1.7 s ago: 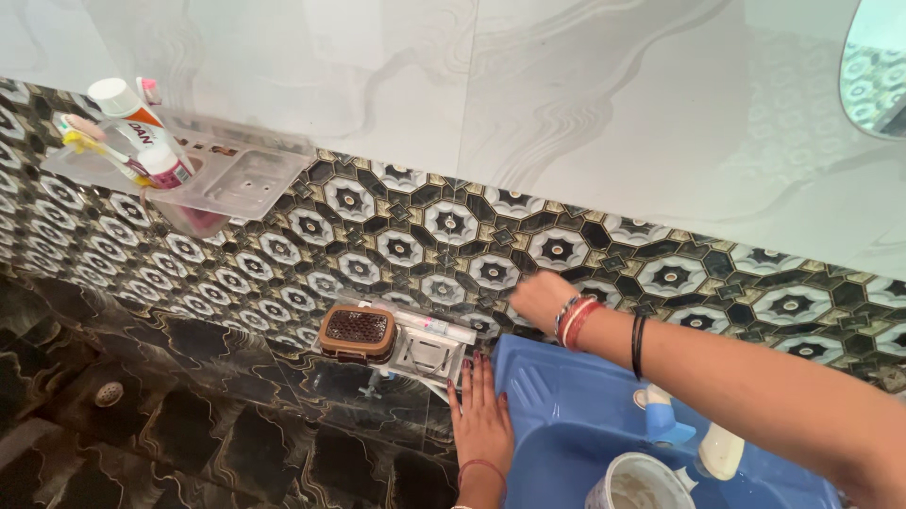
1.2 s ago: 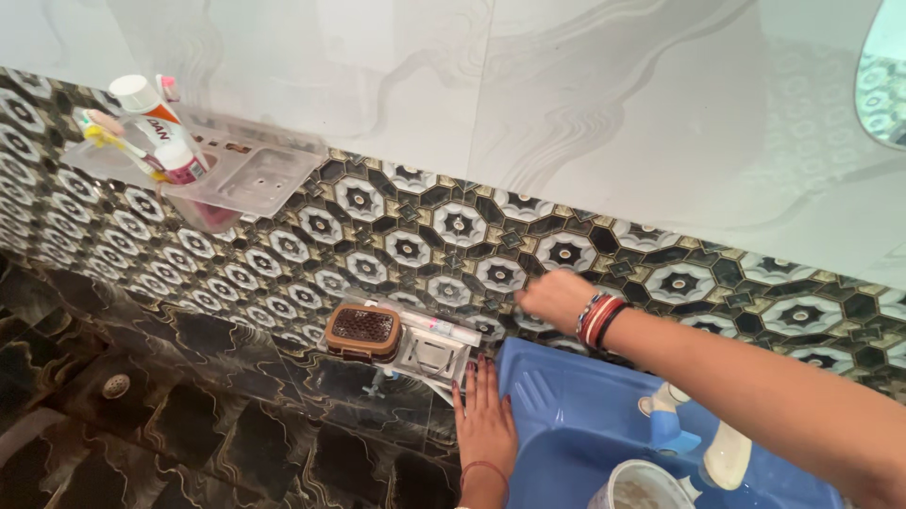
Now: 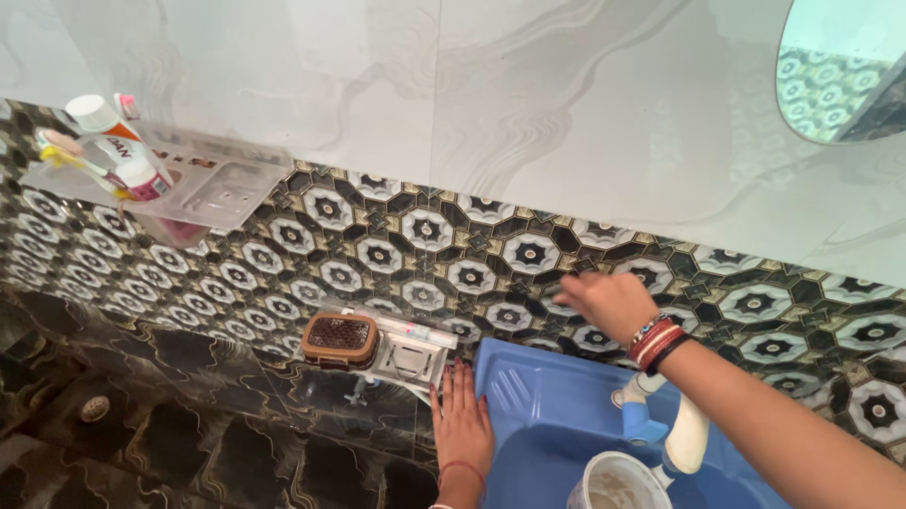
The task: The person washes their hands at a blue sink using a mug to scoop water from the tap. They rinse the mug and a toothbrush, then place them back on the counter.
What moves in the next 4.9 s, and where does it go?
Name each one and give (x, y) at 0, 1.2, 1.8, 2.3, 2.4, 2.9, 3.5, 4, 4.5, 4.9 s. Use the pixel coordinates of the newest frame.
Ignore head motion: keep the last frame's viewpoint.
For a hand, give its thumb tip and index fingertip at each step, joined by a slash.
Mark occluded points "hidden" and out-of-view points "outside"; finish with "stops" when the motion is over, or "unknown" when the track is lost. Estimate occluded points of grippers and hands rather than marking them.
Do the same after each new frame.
black and green toothbrush: (563, 287) (599, 281) (622, 301) (637, 260) (626, 292) (630, 307) (662, 280) (682, 314) (726, 305) (748, 329)
right hand: (556, 300)/(574, 292) (597, 285)/(623, 280) (620, 307)/(644, 299) (641, 274)/(667, 270) (627, 293)/(651, 288) (632, 301)/(656, 296) (663, 284)/(685, 280) (673, 314)/(695, 310) (728, 314)/(750, 312) (752, 337)/(773, 338)

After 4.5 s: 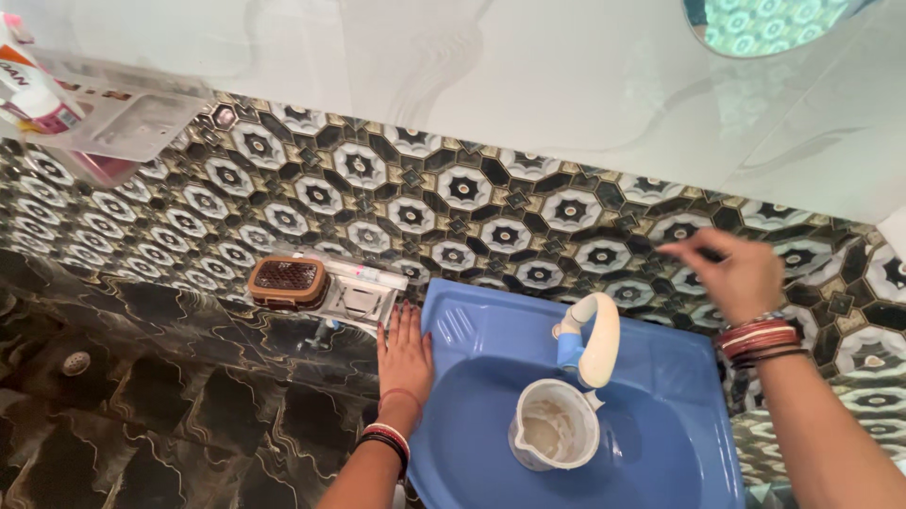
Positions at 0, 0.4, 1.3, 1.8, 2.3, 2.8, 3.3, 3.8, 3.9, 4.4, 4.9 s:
black and green toothbrush: (662, 247) (682, 270) (674, 302) (700, 359) hidden hidden hidden (711, 309) (715, 304) (735, 273) (718, 292)
left hand: (427, 334)/(414, 308) (424, 332)/(411, 302) (663, 303)/(634, 258) (624, 312)/(605, 269) (618, 314)/(604, 280) (617, 316)/(606, 284) (613, 321)/(603, 289) (609, 320)/(601, 285) stops
right hand: (663, 256)/(684, 254) (685, 278)/(704, 279) (669, 299)/(685, 305) (686, 358)/(683, 350) (676, 354)/(669, 352) (643, 324)/(642, 322) (690, 320)/(661, 327) (703, 303)/(670, 307) (698, 300)/(665, 309) (726, 272)/(693, 284) (722, 287)/(687, 287)

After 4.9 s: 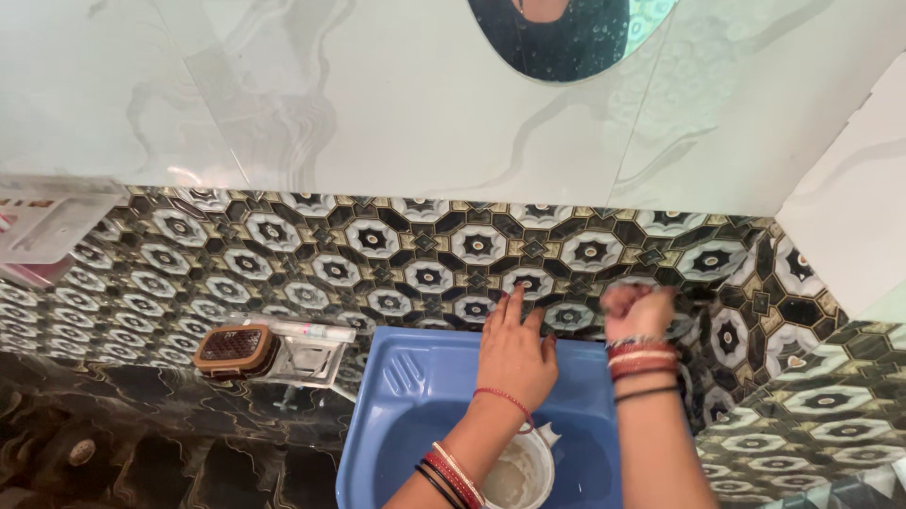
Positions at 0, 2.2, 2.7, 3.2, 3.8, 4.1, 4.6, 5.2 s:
black and green toothbrush: (677, 293) (645, 293) (637, 316) (626, 349) (627, 359) (576, 364) (582, 352) (579, 338)
right hand: (681, 287)/(645, 293) (653, 293)/(622, 309) (644, 310)/(615, 324) (625, 341)/(602, 358) (621, 376)/(628, 353) (589, 386)/(582, 364) (587, 362)/(601, 354) (589, 337)/(618, 333)

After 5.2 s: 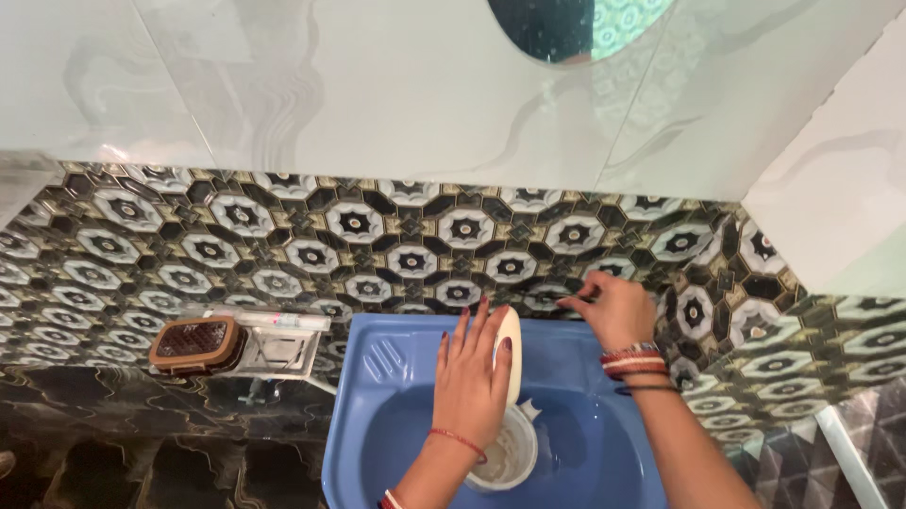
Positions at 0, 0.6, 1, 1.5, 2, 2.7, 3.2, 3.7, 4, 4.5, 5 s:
black and green toothbrush: (558, 307) (651, 425) (578, 464) (581, 473) (585, 483) stops
left hand: (506, 346)/(503, 310) (504, 345)/(501, 308) (492, 361)/(485, 330) (459, 437)/(461, 420) (412, 476)/(420, 461) (392, 424)/(384, 383) stops
right hand: (565, 305)/(591, 299) (660, 444)/(662, 419) (601, 467)/(585, 446) (515, 396)/(502, 398) (509, 384)/(499, 383) (522, 406)/(517, 396) (527, 399)/(523, 395) (450, 279)/(445, 255) (506, 404)/(490, 392) (530, 360)/(496, 359) (526, 362)/(502, 356)

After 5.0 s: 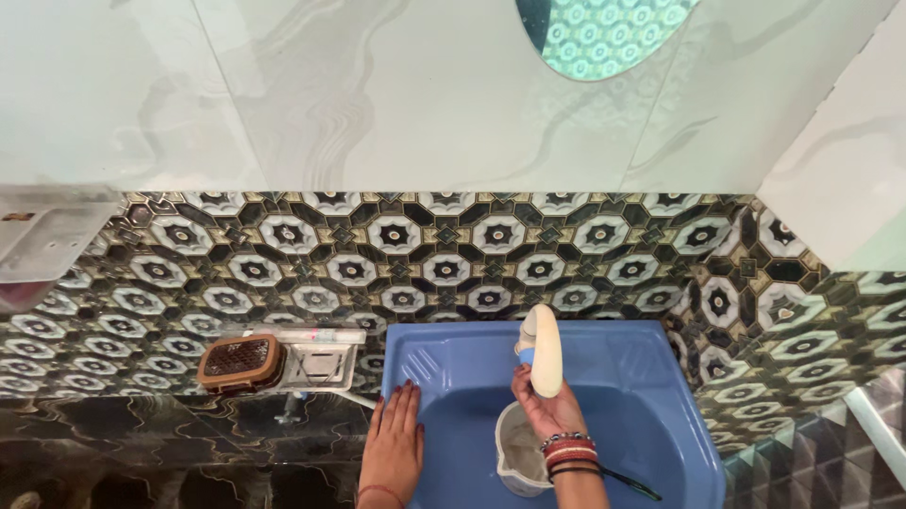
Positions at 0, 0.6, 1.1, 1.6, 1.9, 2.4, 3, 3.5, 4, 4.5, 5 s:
blue tap handle: (525, 356) (512, 378) (517, 350) stops
left hand: (419, 426)/(412, 388) (455, 419)/(446, 393) (487, 398)/(514, 385) (501, 386)/(526, 375) (499, 387)/(523, 375) (499, 384)/(517, 376) (502, 366)/(520, 356) (508, 368)/(530, 358) (548, 390)/(566, 382) (617, 232)/(631, 217) (525, 363)/(550, 352)
right hand: (547, 365)/(523, 362) (515, 363)/(515, 363) (559, 413)/(547, 399) (572, 400)/(554, 374) (569, 400)/(552, 375) (569, 398)/(552, 372) (572, 375)/(554, 353) (573, 379)/(558, 356) (606, 411)/(593, 387) (690, 241)/(671, 219) (589, 375)/(574, 353)

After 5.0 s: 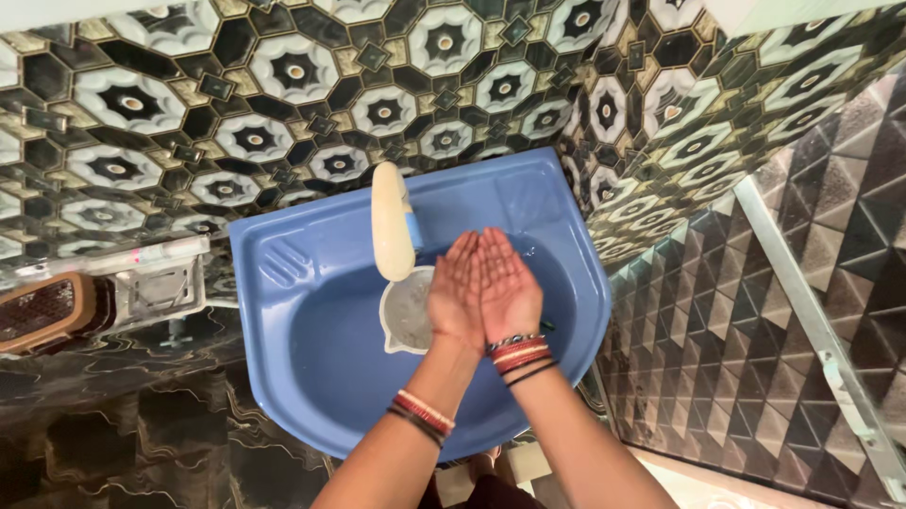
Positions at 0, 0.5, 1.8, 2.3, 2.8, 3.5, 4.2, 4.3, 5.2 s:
left hand: (438, 255)/(467, 235) (389, 278)/(413, 259) (429, 266)/(450, 252) (447, 36)/(462, 19) (462, 179)/(473, 167) (378, 307)/(405, 281) (387, 307)/(412, 283) (387, 307)/(411, 282) (383, 290)/(408, 267)
right hand: (514, 252)/(495, 230) (470, 265)/(447, 244) (501, 267)/(479, 238) (547, 21)/(519, 1) (521, 186)/(499, 167) (462, 291)/(439, 278) (469, 295)/(445, 277) (469, 295)/(444, 277) (463, 277)/(443, 264)

